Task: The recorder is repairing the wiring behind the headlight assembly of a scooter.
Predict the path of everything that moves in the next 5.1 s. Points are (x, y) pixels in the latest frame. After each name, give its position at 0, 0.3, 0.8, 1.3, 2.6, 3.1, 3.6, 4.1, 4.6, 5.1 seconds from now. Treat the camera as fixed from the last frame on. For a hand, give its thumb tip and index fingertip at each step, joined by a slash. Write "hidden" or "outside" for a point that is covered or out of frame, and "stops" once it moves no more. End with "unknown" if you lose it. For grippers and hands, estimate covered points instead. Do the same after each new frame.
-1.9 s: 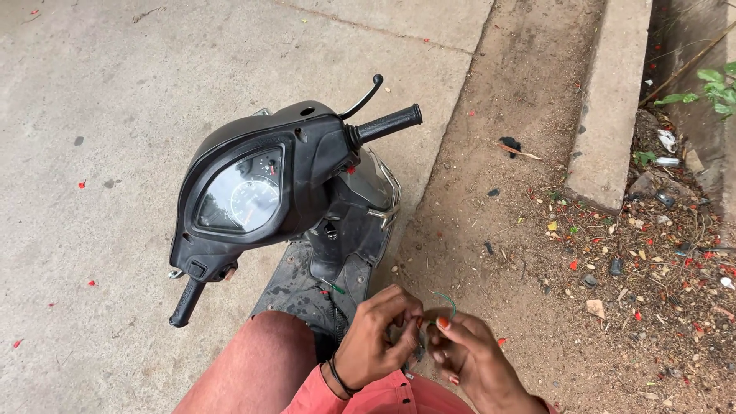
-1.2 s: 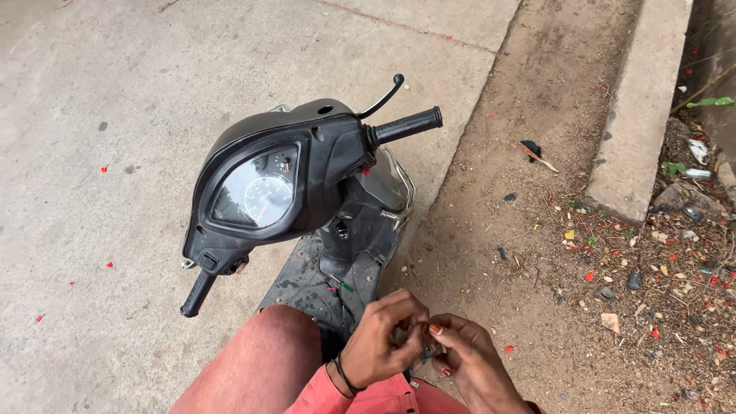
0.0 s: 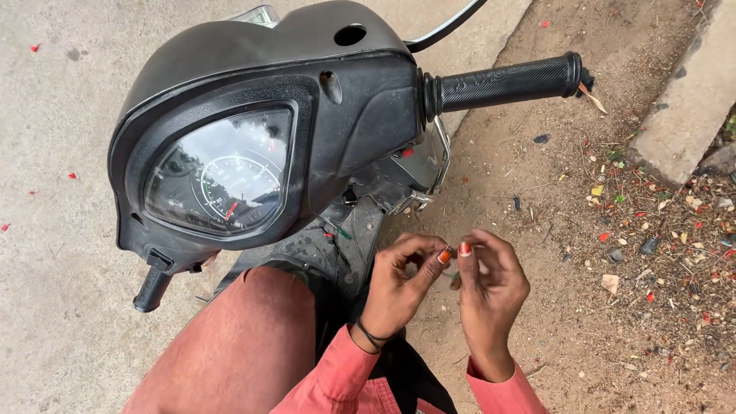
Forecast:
short green wire: (455, 254) (447, 291) (455, 313) (453, 313) (438, 222) (448, 201) (471, 179) (459, 176) (462, 172) (500, 165)
left hand: (447, 260)/(448, 251) (436, 292)/(445, 284) (439, 321)/(458, 307) (439, 326)/(451, 314) (424, 209)/(425, 195) (394, 157)/(400, 157) (400, 153)/(409, 150) (404, 155)/(412, 147) (407, 154)/(413, 149) (411, 150)/(415, 147)
right hand: (464, 250)/(469, 236) (461, 287)/(462, 269) (467, 305)/(465, 319) (461, 322)/(459, 324) (443, 225)/(444, 211) (455, 171)/(467, 164) (452, 185)/(468, 161) (437, 183)/(455, 150) (439, 181)/(458, 143) (463, 182)/(473, 167)

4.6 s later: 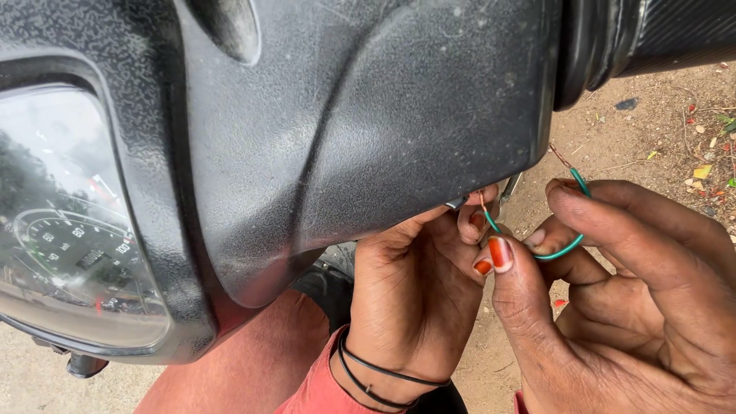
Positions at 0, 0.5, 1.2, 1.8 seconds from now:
short green wire: (568, 247) (652, 223) (616, 228) (622, 206)
left hand: (439, 195)/(453, 182) (449, 192)/(458, 185) (471, 200)/(494, 186) (468, 203)/(478, 196)
right hand: (506, 253)/(562, 182) (557, 250)/(578, 216) (513, 258)/(548, 261) (536, 243)/(556, 239)

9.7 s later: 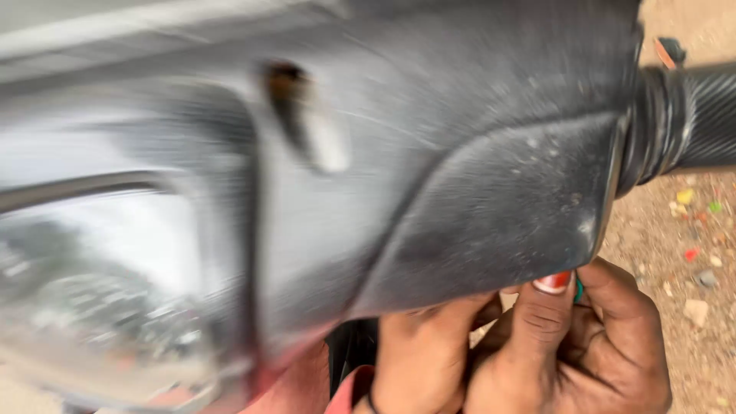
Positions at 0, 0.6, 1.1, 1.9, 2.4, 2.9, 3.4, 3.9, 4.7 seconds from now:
short green wire: (578, 292) (444, 376) stops
scooter handlebar with speedometer housing: (230, 219) (230, 219) (269, 217) (306, 210) (294, 204) (306, 191) (318, 179) (317, 191) (331, 178)
right hand: (536, 269)/(550, 244) (387, 279)/(386, 264) (384, 319)/(389, 302) (369, 257)/(378, 266) (564, 298)/(563, 278) (525, 317)/(526, 295) (562, 196)/(546, 65) (555, 245)/(515, 83) (556, 229)/(543, 76)

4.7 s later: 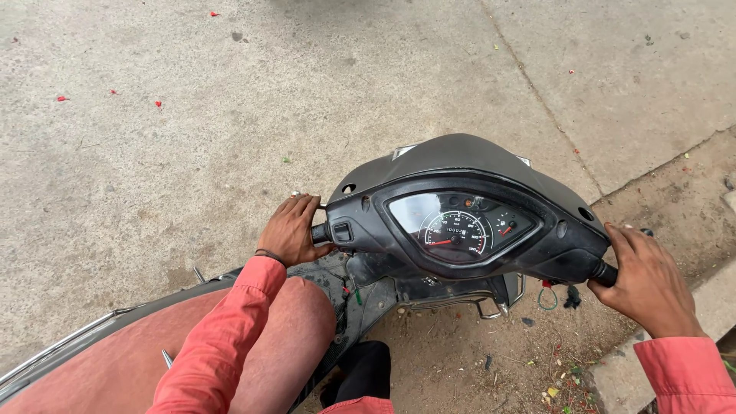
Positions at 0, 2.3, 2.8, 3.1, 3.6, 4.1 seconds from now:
black switch with red button: (346, 292) (346, 292) (365, 303) (385, 314) (454, 352) (548, 412)
scooter handlebar with speedometer housing: (462, 219) hidden hidden hidden (451, 200) (452, 199)
left hand: (330, 245)/(315, 197) (374, 316)/(367, 305) (329, 285)/(330, 277) (341, 269)/(343, 270) (425, 339)/(431, 338) (501, 378)/(522, 376)

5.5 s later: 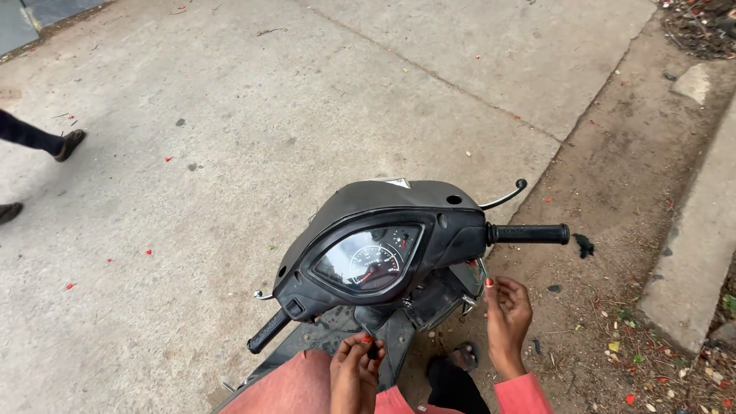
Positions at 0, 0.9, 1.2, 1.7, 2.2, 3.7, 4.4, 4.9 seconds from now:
short green wire: (483, 275) (481, 304) (475, 301) (504, 330) (550, 376) (554, 404) (565, 393) (570, 389)
black switch with red button: (373, 348) (393, 330) (416, 321) (441, 333) (488, 337) (503, 364) (504, 368) (501, 358)
left hand: (364, 342)/(363, 338) (385, 323)/(383, 320) (401, 317)/(416, 308) (416, 317)/(426, 322) (463, 336)/(460, 325) (490, 374)/(484, 353) (496, 385)/(485, 356) (503, 387)/(495, 375)
right hand: (484, 283)/(496, 278) (490, 311)/(478, 312) (484, 314)/(474, 301) (503, 331)/(476, 320) (506, 345)/(510, 324) (504, 392)/(522, 348) (519, 373)/(525, 350) (525, 372)/(534, 346)

